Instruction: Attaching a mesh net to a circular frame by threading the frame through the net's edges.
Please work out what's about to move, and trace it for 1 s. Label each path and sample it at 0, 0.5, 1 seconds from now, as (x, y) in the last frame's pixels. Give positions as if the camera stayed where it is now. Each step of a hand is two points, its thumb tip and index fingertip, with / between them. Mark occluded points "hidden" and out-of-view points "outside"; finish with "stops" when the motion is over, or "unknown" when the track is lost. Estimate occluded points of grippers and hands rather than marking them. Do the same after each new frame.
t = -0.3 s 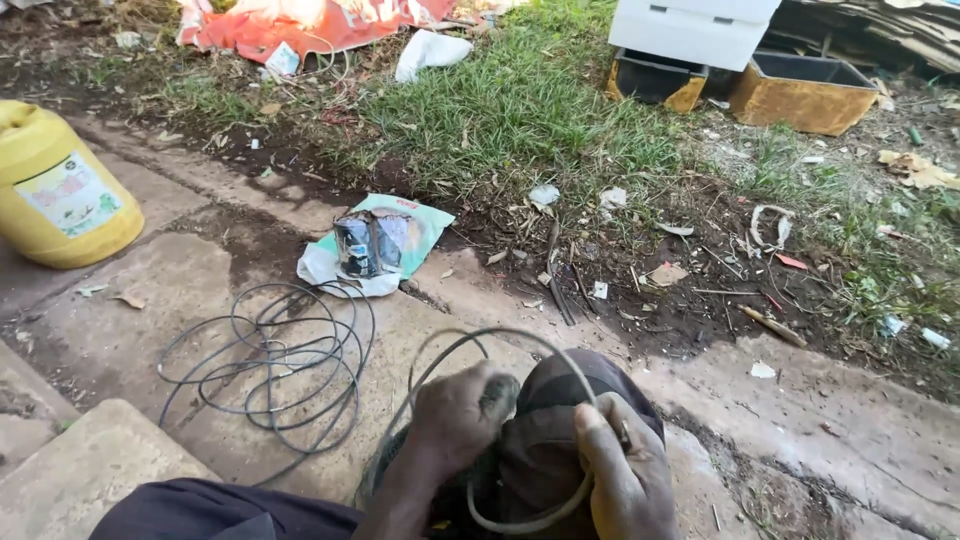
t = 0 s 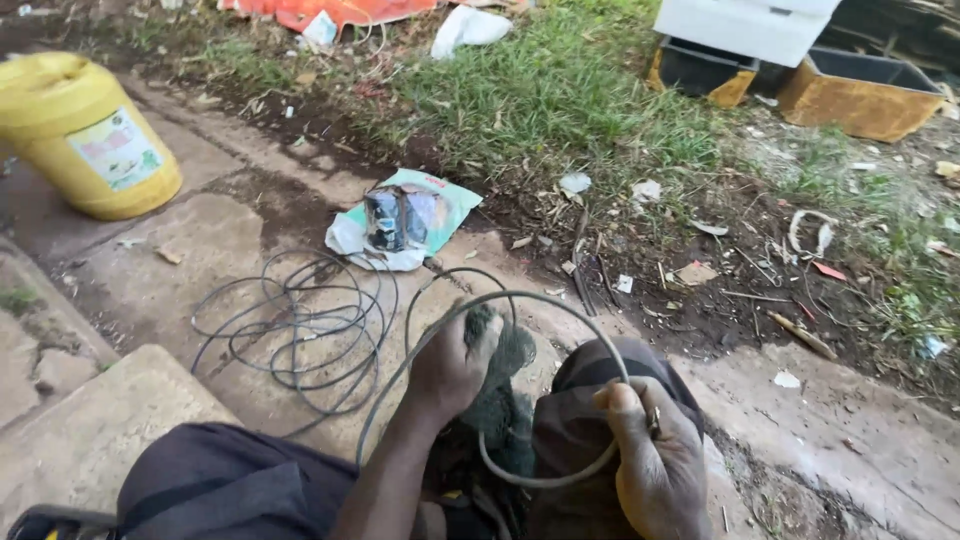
circular wire frame: (518, 387) (577, 304) (555, 244)
dark green mesh net: (495, 405) (479, 455) (479, 455)
left hand: (495, 325)/(488, 320) (520, 343)/(525, 296) (343, 383)/(301, 273)
right hand: (621, 391)/(596, 406) (708, 333)/(668, 349) (648, 268)/(614, 288)

